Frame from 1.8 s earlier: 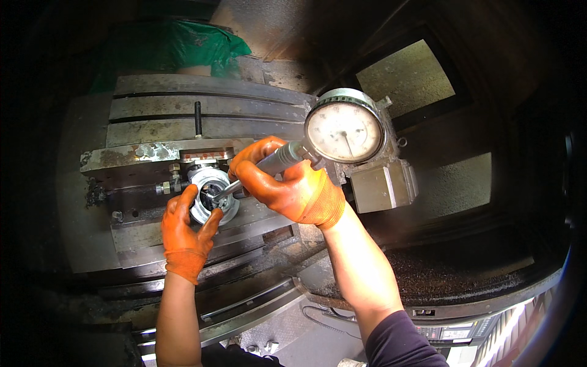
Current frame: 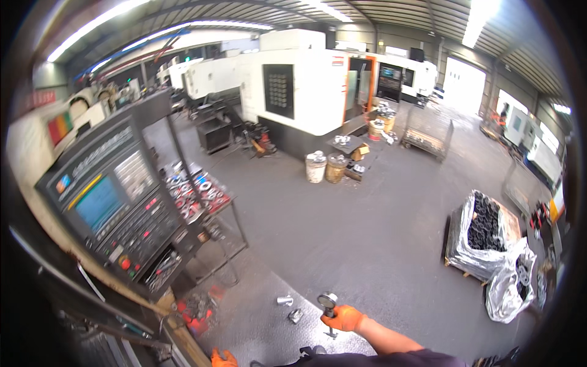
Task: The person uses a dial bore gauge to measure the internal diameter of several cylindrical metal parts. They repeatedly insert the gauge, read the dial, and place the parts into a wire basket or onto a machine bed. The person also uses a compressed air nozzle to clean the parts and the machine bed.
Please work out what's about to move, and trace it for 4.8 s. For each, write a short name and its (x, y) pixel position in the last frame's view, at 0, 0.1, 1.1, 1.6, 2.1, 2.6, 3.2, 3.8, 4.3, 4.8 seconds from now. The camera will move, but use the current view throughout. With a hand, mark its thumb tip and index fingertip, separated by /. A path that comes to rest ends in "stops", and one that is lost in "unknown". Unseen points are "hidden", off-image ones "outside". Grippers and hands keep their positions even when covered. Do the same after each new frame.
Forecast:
dial bore gauge: (329, 312) (352, 304) (442, 228) (436, 186) (444, 157) (431, 134) (408, 106) (396, 96) (388, 84) (373, 78)
left hand: (233, 352)/(227, 349) (248, 338)/(243, 335) (326, 266)/(318, 270) (342, 261)/(339, 262) (374, 195)/(372, 197) (416, 141)/(416, 142) (412, 111)/(412, 114) (400, 101)/(401, 102) (389, 87)/(390, 88) (380, 80)/(380, 81)
right hand: (322, 319)/(325, 318) (342, 312)/(344, 311) (438, 223)/(438, 226) (435, 182)/(433, 185) (443, 154)/(441, 157) (429, 134)/(427, 136) (415, 108)/(413, 110) (401, 103)/(400, 104) (389, 90)/(387, 90) (378, 88)/(377, 87)

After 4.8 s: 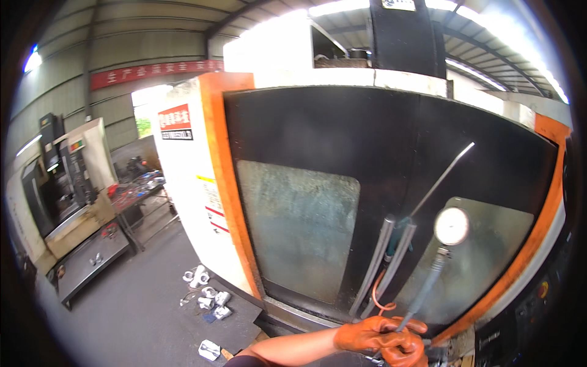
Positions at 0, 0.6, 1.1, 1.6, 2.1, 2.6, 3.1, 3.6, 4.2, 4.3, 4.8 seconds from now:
dial bore gauge: (428, 284) (218, 192) (188, 81) (198, 76) hidden hidden hidden hidden hidden hidden hidden
black sliding machine door with window: (303, 216) (303, 216) (303, 216) (303, 216) (303, 216) (334, 218) (315, 201) (256, 191) (250, 241) (254, 238) (241, 231)
black sliding machine door with window and air gun: (477, 243) (477, 243) (477, 243) (477, 243) (477, 243) (472, 249) (482, 254) (504, 251) (497, 264) stops
left hand: (388, 342)/(408, 344) (210, 279)/(230, 258) (209, 334)/(212, 333) (219, 330)/(220, 331) (249, 339)/(249, 337) (379, 250)/(377, 252) (352, 251)/(347, 247) (278, 231)/(272, 230) (246, 222)/(236, 218) (246, 219)/(233, 214) (267, 329)/(267, 326)
right hand: (389, 345)/(386, 340) (224, 249)/(216, 256) (179, 78)/(178, 84) (208, 67)/(200, 75) (297, 309)/(298, 304) (384, 262)/(391, 262) (417, 271)/(420, 270) (470, 279)/(475, 279) (480, 364)/(494, 357) outside/(493, 362) unknown

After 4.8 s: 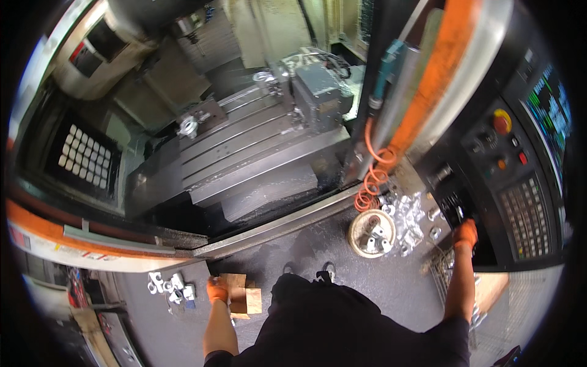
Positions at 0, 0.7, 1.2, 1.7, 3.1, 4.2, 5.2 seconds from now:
T-handle socket wrench: (461, 217) (265, 127) (261, 93) (261, 90) (261, 92) (258, 88) (251, 66)
left hand: (219, 278)/(217, 275) (284, 150)/(280, 136) (274, 104)/(274, 99) (275, 94)/(277, 97) (264, 110)/(265, 103) (268, 98)/(276, 104) (265, 77)/(267, 80)
right hand: (467, 232)/(470, 231) (276, 138)/(277, 130) (313, 81)/(316, 72) (311, 81)/(314, 73) (311, 81)/(314, 73) (314, 83)/(314, 73) (316, 84)/(316, 74)

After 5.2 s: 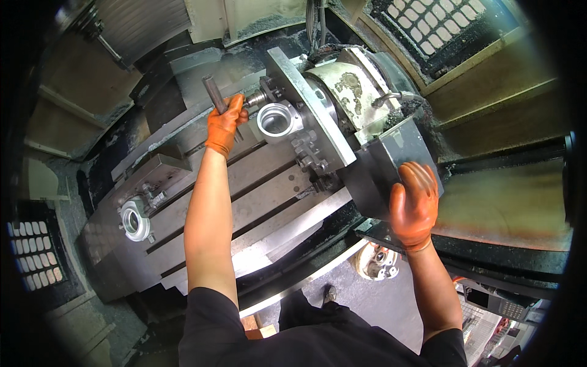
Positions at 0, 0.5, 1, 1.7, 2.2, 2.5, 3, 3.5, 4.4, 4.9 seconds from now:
T-handle socket wrench: (229, 106) (230, 109) (225, 120) (220, 200) (221, 213) stops
left hand: (243, 100)/(243, 103) (242, 116)/(244, 127) (232, 102)/(223, 99) (219, 185)/(218, 185) (232, 142)/(229, 141) (274, 86)/(279, 87) (248, 115)/(252, 108) (289, 156)/(315, 165) (282, 131)/(273, 115) (284, 136)/(273, 115)

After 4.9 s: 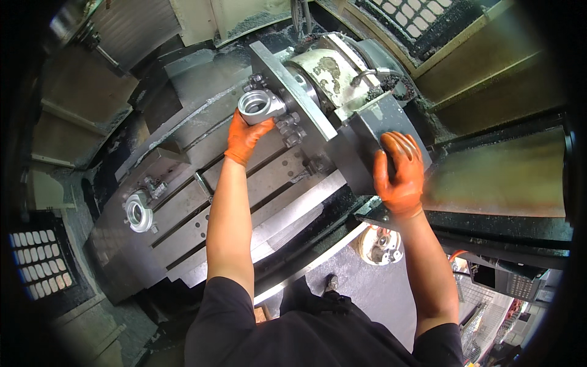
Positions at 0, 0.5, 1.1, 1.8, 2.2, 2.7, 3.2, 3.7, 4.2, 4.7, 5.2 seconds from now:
machined aluminium housing: (259, 106) (218, 140) outside (476, 365) (488, 366) outside outside outside (484, 366) (469, 366) outside
left hand: (272, 122)/(262, 103) (239, 153)/(219, 130) (245, 322)/(287, 256) (440, 350)/(454, 313) (455, 360)/(472, 324) (450, 362)/(475, 336) outside/(473, 334) (452, 360)/(474, 330) (452, 357)/(472, 329) (445, 350)/(456, 317) (443, 363)/(469, 341)
right hand: (383, 153)/(387, 138) (386, 153)/(389, 138) (405, 214)/(413, 202) (427, 292)/(429, 283) (427, 300)/(430, 291) (425, 302)/(428, 294) stops

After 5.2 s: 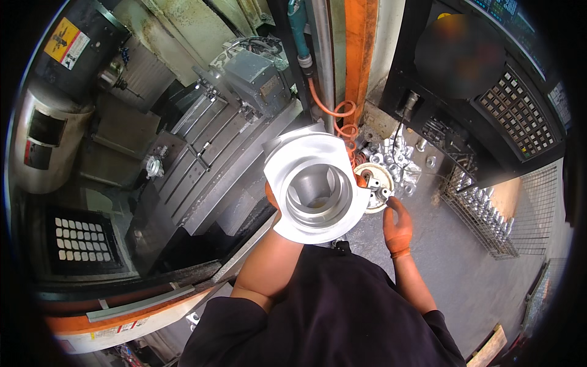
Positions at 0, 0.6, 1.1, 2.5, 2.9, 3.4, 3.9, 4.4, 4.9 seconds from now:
machined aluminium housing: (314, 187) (308, 176) (309, 177) (318, 177) (312, 183) (303, 180) (304, 184) (317, 179) (346, 188)
left hand: (270, 175)/(325, 144) (280, 170)/(332, 140) (291, 173)/(341, 138) (256, 177)/(314, 129) (252, 185)/(309, 134) (254, 159)/(295, 133) (257, 163)/(304, 135) (276, 176)/(317, 135) (338, 179)/(346, 178)
right hand: (388, 209)/(391, 199) (387, 210)/(389, 199) (388, 210)/(390, 199) (368, 187)/(408, 127) (350, 198)/(398, 128) (391, 171)/(428, 123) (395, 169)/(425, 129) (403, 168)/(423, 141) (363, 211)/(371, 198)

